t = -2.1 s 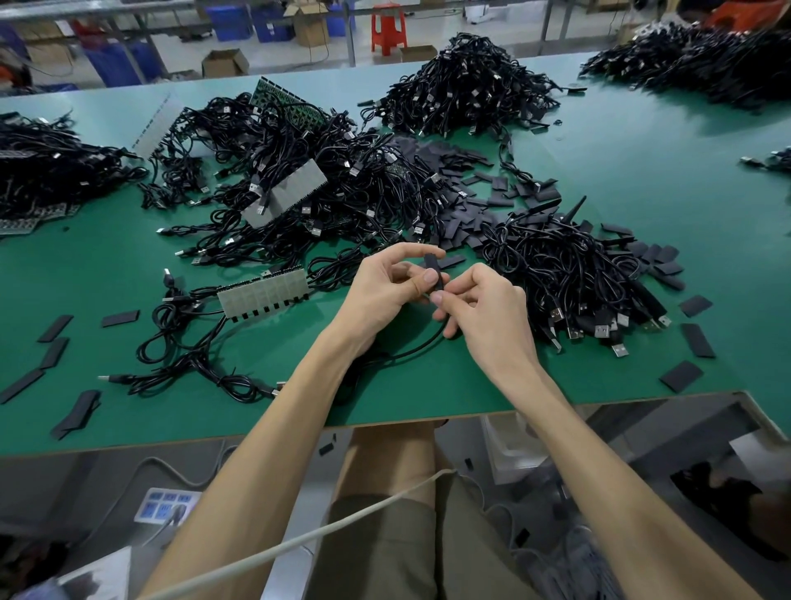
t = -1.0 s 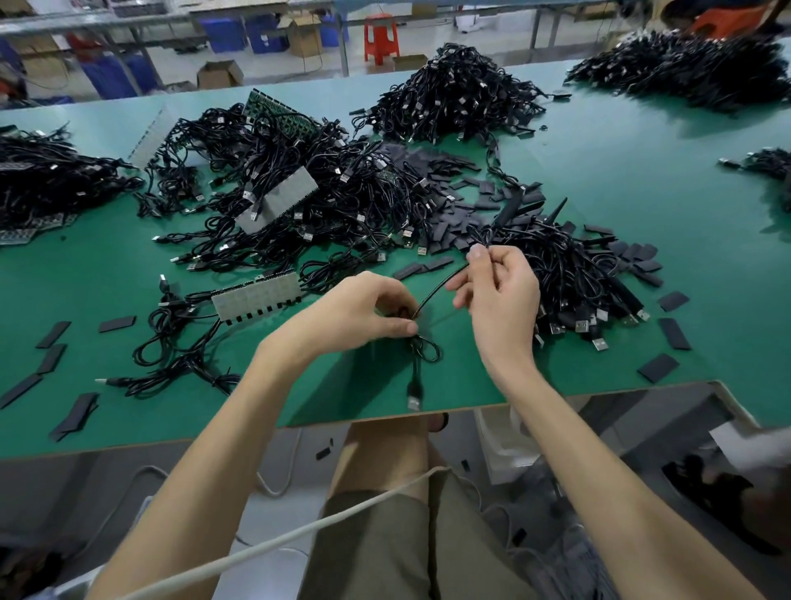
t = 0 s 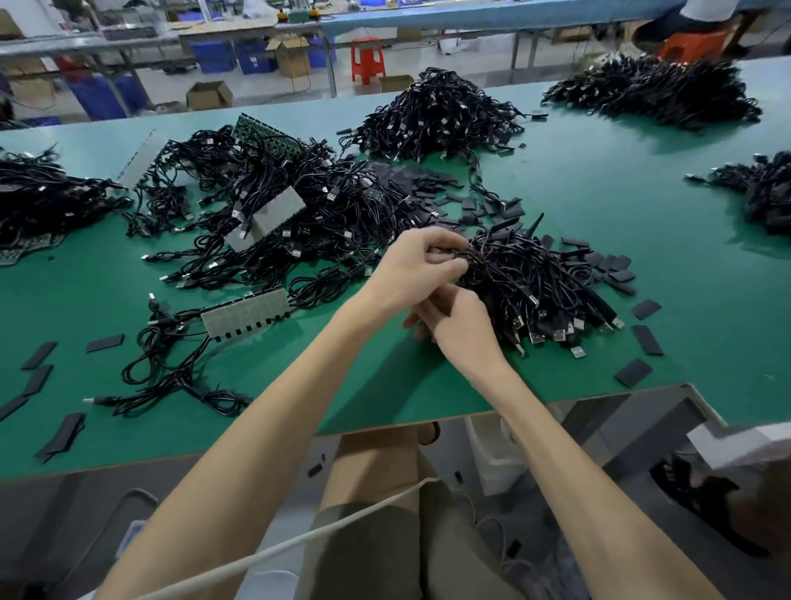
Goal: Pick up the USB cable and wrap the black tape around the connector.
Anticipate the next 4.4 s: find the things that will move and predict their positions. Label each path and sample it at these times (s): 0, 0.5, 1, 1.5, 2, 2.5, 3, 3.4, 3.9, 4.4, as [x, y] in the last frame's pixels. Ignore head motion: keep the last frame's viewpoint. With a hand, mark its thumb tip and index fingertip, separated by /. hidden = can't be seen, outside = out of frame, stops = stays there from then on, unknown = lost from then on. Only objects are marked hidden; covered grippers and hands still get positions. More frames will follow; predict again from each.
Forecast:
circuit board strip with attached black cables: [245, 314] [245, 311] [367, 320] stops
left hand: [459, 264]/[463, 247] [266, 305]/[258, 298] [383, 326]/[376, 313] [393, 318]/[386, 314] [388, 317]/[385, 313] [388, 312]/[383, 312] [384, 309]/[381, 309] [386, 312]/[382, 313] [385, 312]/[380, 315] [385, 306]/[382, 311]
right hand: [417, 297]/[409, 310] [418, 291]/[407, 303] [397, 317]/[395, 307] [400, 321]/[402, 322] [395, 320]/[401, 321] stops

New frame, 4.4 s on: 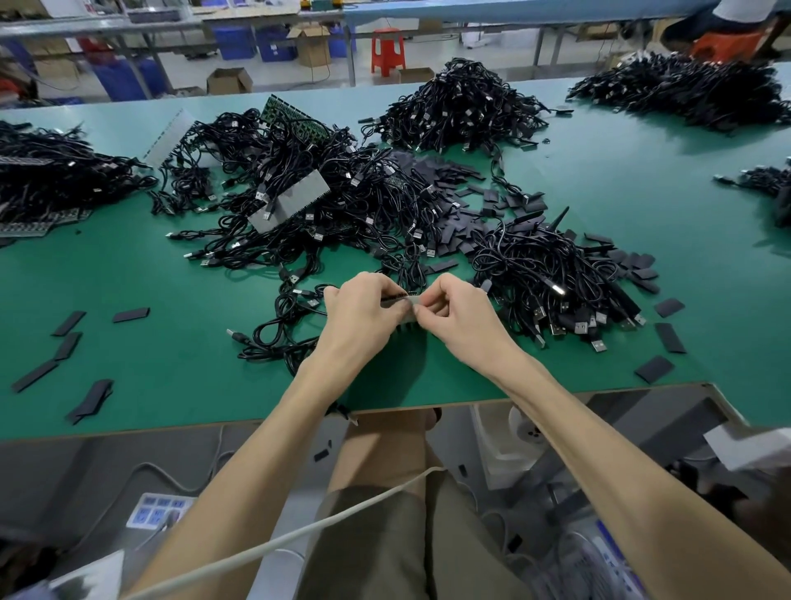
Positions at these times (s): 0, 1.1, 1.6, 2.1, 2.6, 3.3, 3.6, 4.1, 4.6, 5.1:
circuit board strip with attached black cables: [392, 306] [278, 289] [287, 291] stops
black USB cable: [403, 267] [438, 280] [449, 281] [454, 309] [444, 334] [450, 345] [450, 347] [450, 351] [453, 358] [456, 355]
black tape sleeve: hidden [411, 271] [417, 266] [423, 261] [429, 255] [434, 259] [436, 262] [426, 249] [415, 237] [422, 246]
left hand: [406, 291]/[403, 296] [305, 285]/[326, 255] [409, 267]/[413, 269] [418, 272]/[411, 262] [420, 254]/[419, 259] [437, 265]/[444, 260] [434, 271]/[438, 261] [422, 256]/[432, 257] [412, 247]/[420, 252] [421, 257]/[427, 256]
right hand: [415, 307]/[423, 308] [503, 253]/[507, 247] [501, 247]/[489, 240] [521, 245]/[493, 250] [482, 245]/[467, 264] [456, 265]/[442, 269] [457, 267]/[438, 273] [448, 272]/[450, 277] [439, 277]/[442, 283] [441, 267]/[445, 269]

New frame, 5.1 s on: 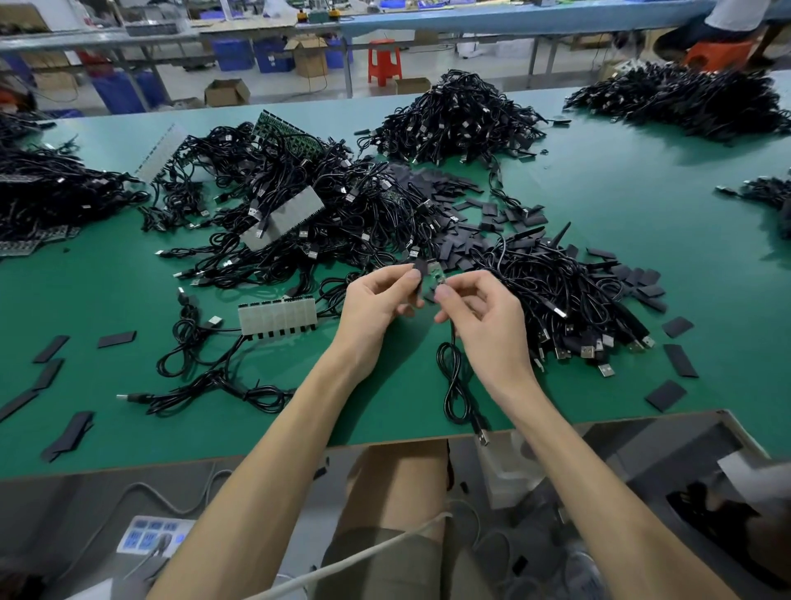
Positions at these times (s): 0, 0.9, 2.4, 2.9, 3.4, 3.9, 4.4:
black tape sleeve: [419, 267] [424, 274] [414, 280] [420, 283] [420, 287] stops
left hand: [418, 277]/[424, 275] [430, 289]/[433, 285] [417, 275]/[423, 281] [419, 274]/[424, 264] [420, 278]/[424, 267] [430, 284]/[433, 279] [433, 288]/[435, 284]
right hand: [439, 289]/[444, 291] [447, 290]/[448, 291] [433, 305]/[440, 313] [424, 297]/[441, 295] [434, 306]/[436, 299] [443, 305]/[443, 305] [439, 305]/[440, 310]

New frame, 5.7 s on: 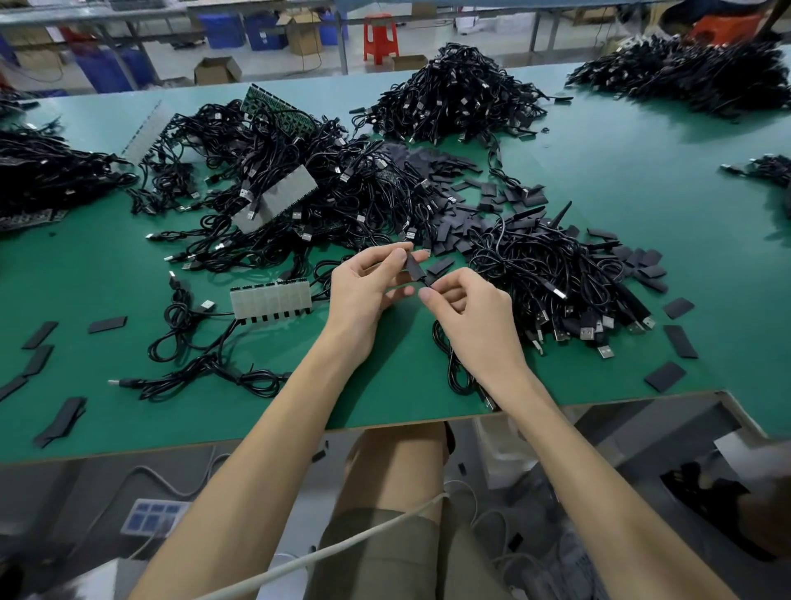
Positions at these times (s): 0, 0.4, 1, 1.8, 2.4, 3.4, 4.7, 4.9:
circuit board strip with attached black cables: [271, 299] [271, 299] [271, 299] [271, 299] [273, 291] [381, 314] [380, 310] [352, 307]
black USB cable: [454, 358] [444, 346] [435, 300] [533, 251] [523, 258] [523, 258] hidden hidden
black tape sleeve: [414, 267] [408, 252] [480, 251] hidden hidden hidden hidden hidden
left hand: [403, 254]/[410, 251] [395, 242]/[398, 238] [447, 279]/[449, 272] [503, 227]/[506, 218] [329, 280]/[314, 290] [397, 314]/[393, 313] [398, 302]/[391, 303] [372, 299]/[358, 299]
right hand: [423, 288]/[433, 296] [429, 281]/[426, 303] [488, 260]/[475, 257] [423, 308]/[429, 317] [416, 302]/[415, 309] [404, 318]/[410, 316] [408, 302]/[421, 311] [442, 267]/[446, 276]

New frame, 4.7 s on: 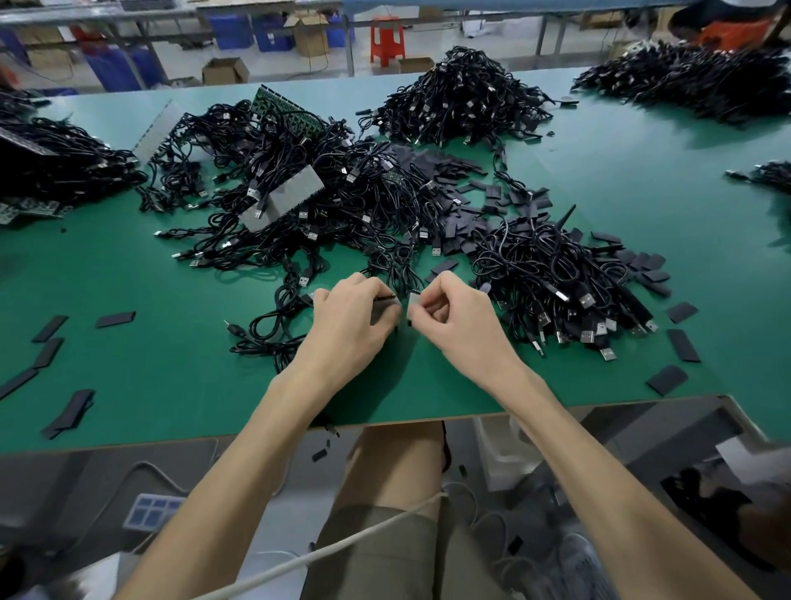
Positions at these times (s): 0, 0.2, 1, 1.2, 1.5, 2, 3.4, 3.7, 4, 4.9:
circuit board strip with attached black cables: [381, 308] [354, 306] [291, 307] [258, 313] stops
black USB cable: [398, 265] [394, 270] [431, 319] [436, 347] [427, 355] [424, 360] [459, 378] [460, 379] [466, 378] [472, 371]
black tape sleeve: [445, 266] [445, 266] [445, 266] [445, 266] [445, 266] [434, 267] [423, 250] stops
left hand: [400, 301]/[392, 302] [373, 298]/[360, 298] [380, 298]/[402, 264] [338, 299]/[365, 257] [390, 262]/[398, 244] [428, 270]/[430, 267] [425, 252]/[431, 254] stops
right hand: [409, 302]/[422, 310] [443, 267]/[447, 276] [501, 255]/[477, 255] [500, 259]/[473, 251] [461, 260]/[452, 249] [451, 266]/[445, 240] [442, 274]/[435, 250] [442, 272]/[442, 269] [449, 273]/[440, 274] [453, 278]/[450, 265]

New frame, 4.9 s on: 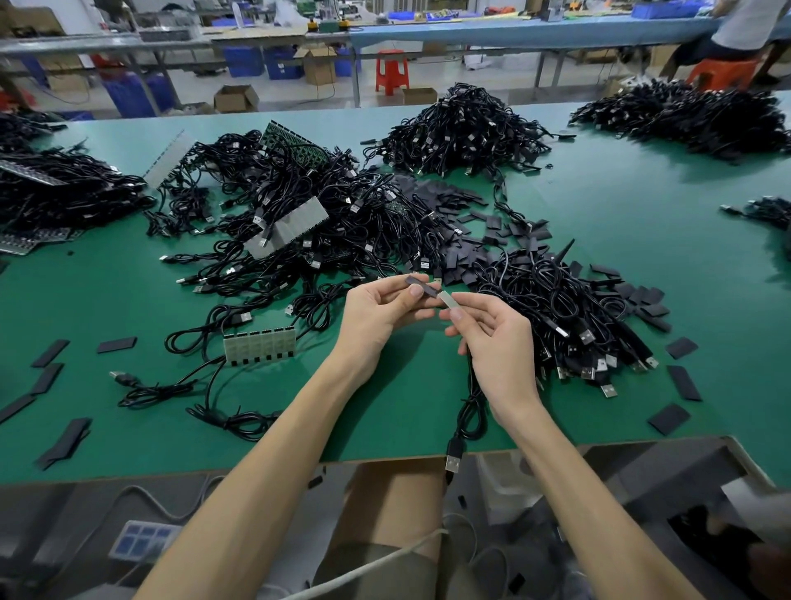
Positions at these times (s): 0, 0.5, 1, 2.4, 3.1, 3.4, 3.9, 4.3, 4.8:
black tape sleeve: [423, 286] [422, 288] [421, 285] [437, 303] [440, 307] [438, 308] [439, 305] [433, 299] [434, 298]
left hand: [422, 286]/[431, 280] [420, 287]/[430, 281] [420, 285]/[432, 286] [439, 302]/[444, 307] [431, 293]/[444, 288] [429, 293]/[439, 294] [432, 291]/[442, 297] [426, 288]/[438, 291] [425, 287]/[438, 289]
right hand: [455, 310]/[452, 298] [456, 312]/[452, 303] [456, 314]/[452, 305] [452, 320]/[453, 319] [446, 321]/[454, 326] [443, 323]/[451, 328] [444, 320]/[453, 323] [440, 315]/[442, 324] [447, 315]/[443, 324]

